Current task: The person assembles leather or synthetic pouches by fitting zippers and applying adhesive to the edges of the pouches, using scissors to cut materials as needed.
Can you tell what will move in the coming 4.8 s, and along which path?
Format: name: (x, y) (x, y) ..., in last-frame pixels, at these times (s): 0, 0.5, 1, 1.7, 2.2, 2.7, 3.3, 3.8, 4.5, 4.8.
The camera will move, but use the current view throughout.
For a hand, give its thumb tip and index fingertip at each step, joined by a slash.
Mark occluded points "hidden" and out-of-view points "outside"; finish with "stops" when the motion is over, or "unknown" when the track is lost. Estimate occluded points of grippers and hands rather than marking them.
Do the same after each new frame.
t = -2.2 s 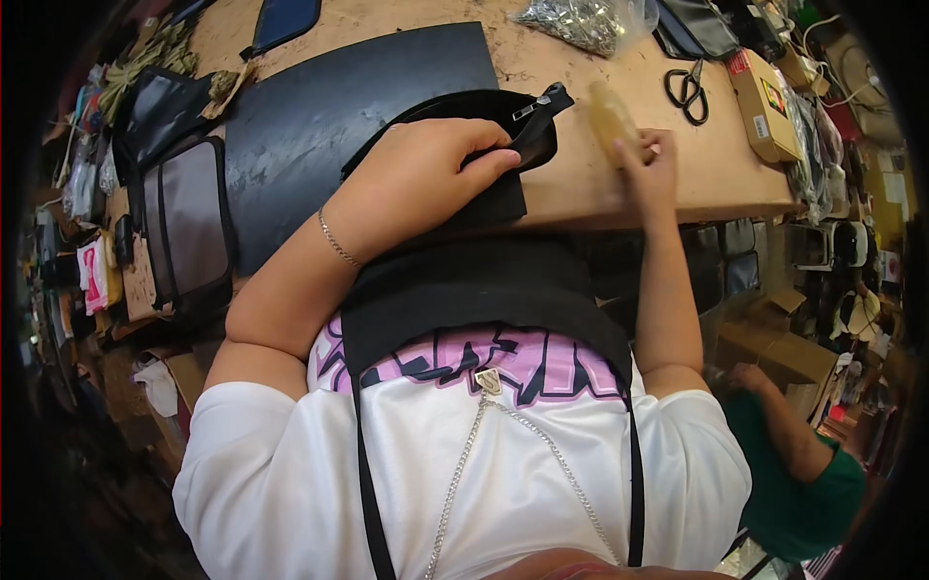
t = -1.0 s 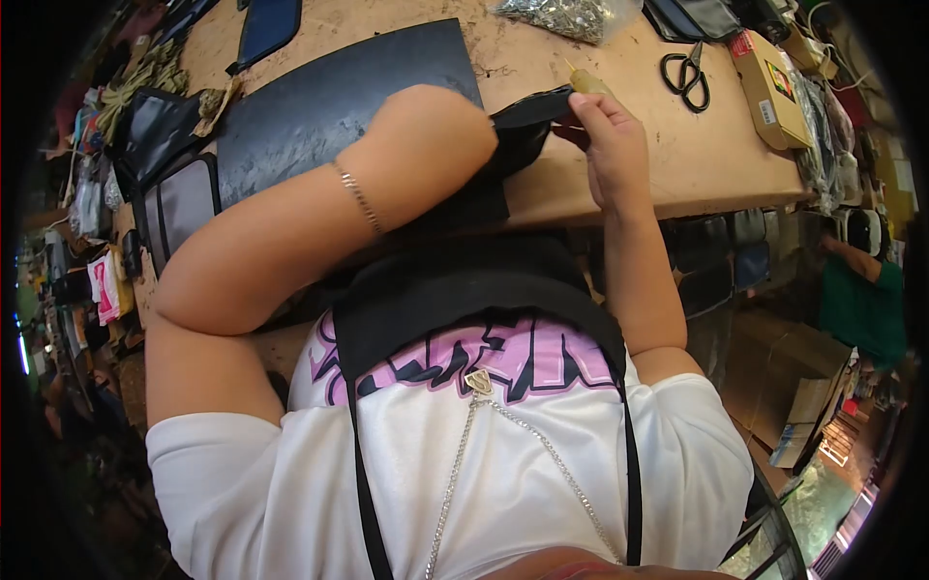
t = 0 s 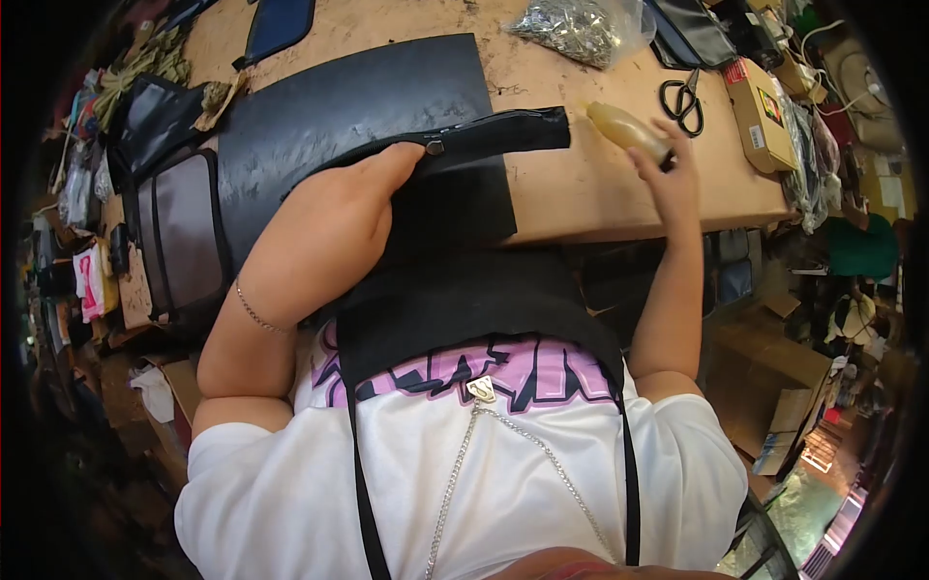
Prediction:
black zippered pouch: (436, 167) (423, 187) (424, 183) (423, 174) (422, 176) (454, 148) (464, 155) (464, 154) (456, 166) (447, 169)
glue squeeze bottle with yellow nozzle: (630, 132) (649, 132) (624, 114) (626, 125) (613, 120) (702, 77) (663, 74) (642, 88) (580, 131) (551, 150)
left hand: (384, 193)/(412, 150) (367, 205)/(399, 170) (369, 201)/(398, 164) (369, 190)/(395, 152) (369, 192)/(395, 150) (416, 134)/(474, 118) (435, 158)/(490, 142) (430, 150)/(479, 138) (418, 141)/(487, 161) (416, 135)/(486, 165)
right hand: (633, 149)/(652, 122) (682, 148)/(711, 94) (657, 108)/(672, 69) (661, 127)/(679, 77) (639, 122)/(659, 72) (744, 96)/(755, 61) (715, 74)/(725, 51) (693, 85)/(707, 56) (641, 115)/(663, 79) (617, 129)/(639, 88)

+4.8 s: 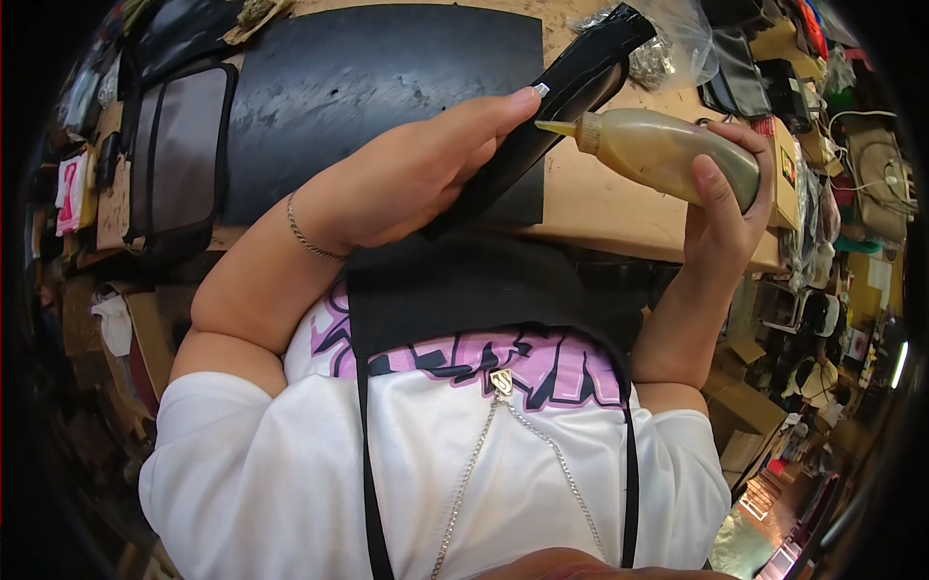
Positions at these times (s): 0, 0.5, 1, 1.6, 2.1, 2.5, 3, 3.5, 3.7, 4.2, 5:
black zippered pouch: (533, 139) (546, 131) (544, 133) (527, 125) (543, 33) (552, 129) (486, 136) (481, 139) (474, 130) (477, 128) outside
glue squeeze bottle with yellow nozzle: (668, 155) (643, 171) (630, 199) (606, 230) (801, 172) (797, 147) (763, 171) (753, 164) (755, 171) (757, 172) (705, 169)
left hand: (524, 94)/(564, 147) (496, 53)/(581, 115) (442, 10)/(593, 95) (403, 5)/(558, 64) (364, 113)/(472, 60) (335, 125)/(450, 136) (340, 109)/(403, 137) (342, 117)/(416, 143) (345, 111)/(409, 138) (349, 111)/(409, 131) (456, 107)/(434, 29)
right hand: (698, 154)/(720, 124) (674, 173)/(695, 135) (661, 204)/(685, 153) (624, 243)/(658, 184) (847, 221)/(835, 164) (854, 204)/(842, 129) (825, 202)/(819, 120) (808, 183)/(804, 112) (808, 199)/(806, 121) (815, 198)/(809, 128) (718, 178)/(739, 154)

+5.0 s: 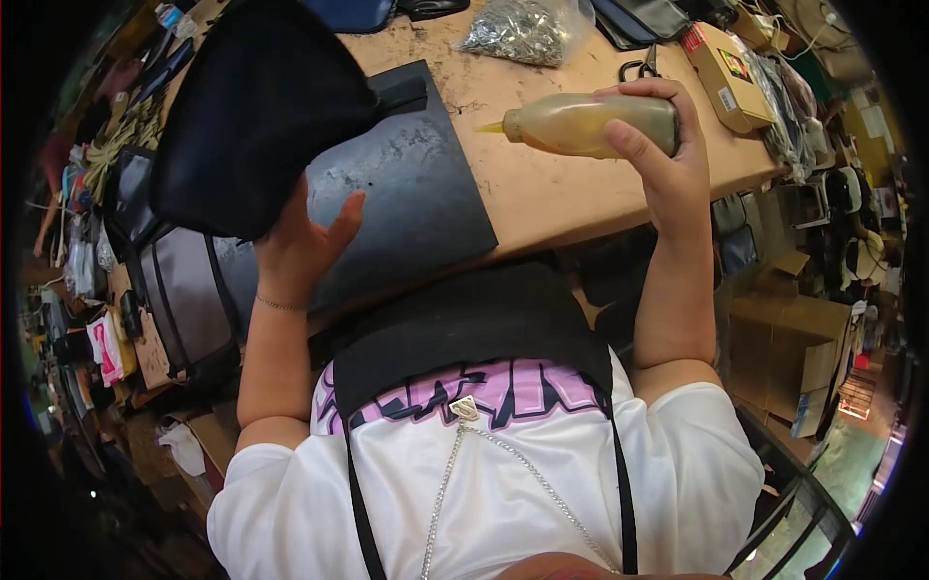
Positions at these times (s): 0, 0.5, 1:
black zippered pouch: (261, 113) (277, 211) (269, 211)
glue squeeze bottle with yellow nozzle: (592, 126) (608, 137) (561, 139)
left hand: (358, 191)/(305, 144) (340, 214)/(318, 177) (337, 217)/(317, 180)
right hand: (606, 129)/(625, 89) (656, 120)/(643, 80) (593, 122)/(602, 80)

